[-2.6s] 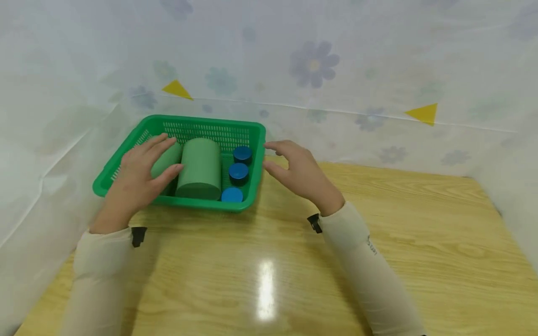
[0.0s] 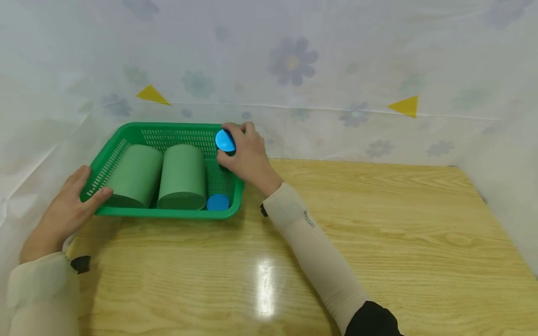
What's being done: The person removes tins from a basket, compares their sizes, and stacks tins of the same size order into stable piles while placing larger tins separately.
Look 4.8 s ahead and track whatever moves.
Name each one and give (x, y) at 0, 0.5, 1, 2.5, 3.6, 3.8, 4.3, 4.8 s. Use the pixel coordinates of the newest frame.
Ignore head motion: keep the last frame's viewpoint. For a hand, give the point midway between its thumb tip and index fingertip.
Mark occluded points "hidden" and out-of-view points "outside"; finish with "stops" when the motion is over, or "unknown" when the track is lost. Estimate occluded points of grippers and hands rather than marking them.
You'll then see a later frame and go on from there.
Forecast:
small blue-lidded tin: (225, 143) (258, 142) (276, 153) (277, 171) stops
small blue-lidded tin: (218, 203) (218, 203) (218, 203) (218, 203) (218, 203) (218, 203) (211, 199) (209, 192)
right hand: (224, 138) (255, 137) (274, 150) (269, 137) (206, 186) (207, 187) (217, 195) (215, 193)

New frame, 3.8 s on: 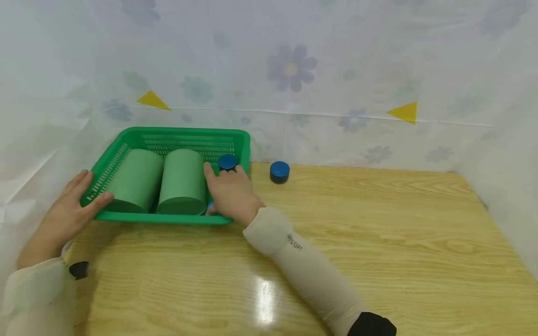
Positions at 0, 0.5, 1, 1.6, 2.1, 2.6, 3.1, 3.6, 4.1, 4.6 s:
small blue-lidded tin: (211, 206) (211, 202) (209, 195) (207, 171) (245, 138) (261, 137) (279, 148) (278, 160) stops
right hand: (207, 190) (216, 199) (215, 196) (205, 168) (244, 130) (261, 133) (279, 143) (278, 156) stops

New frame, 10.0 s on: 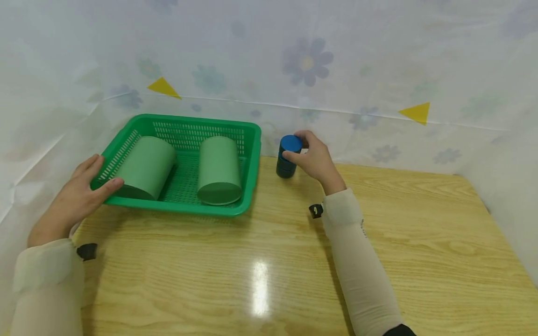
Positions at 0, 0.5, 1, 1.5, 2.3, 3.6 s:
right hand: (291, 143) (291, 142) (291, 138) (276, 112) (218, 108) unknown

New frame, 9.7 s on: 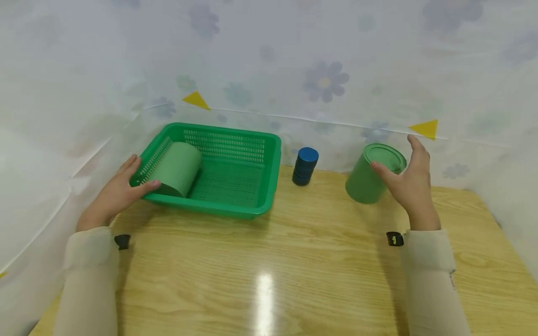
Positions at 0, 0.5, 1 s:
right hand: (395, 148) (350, 103) unknown

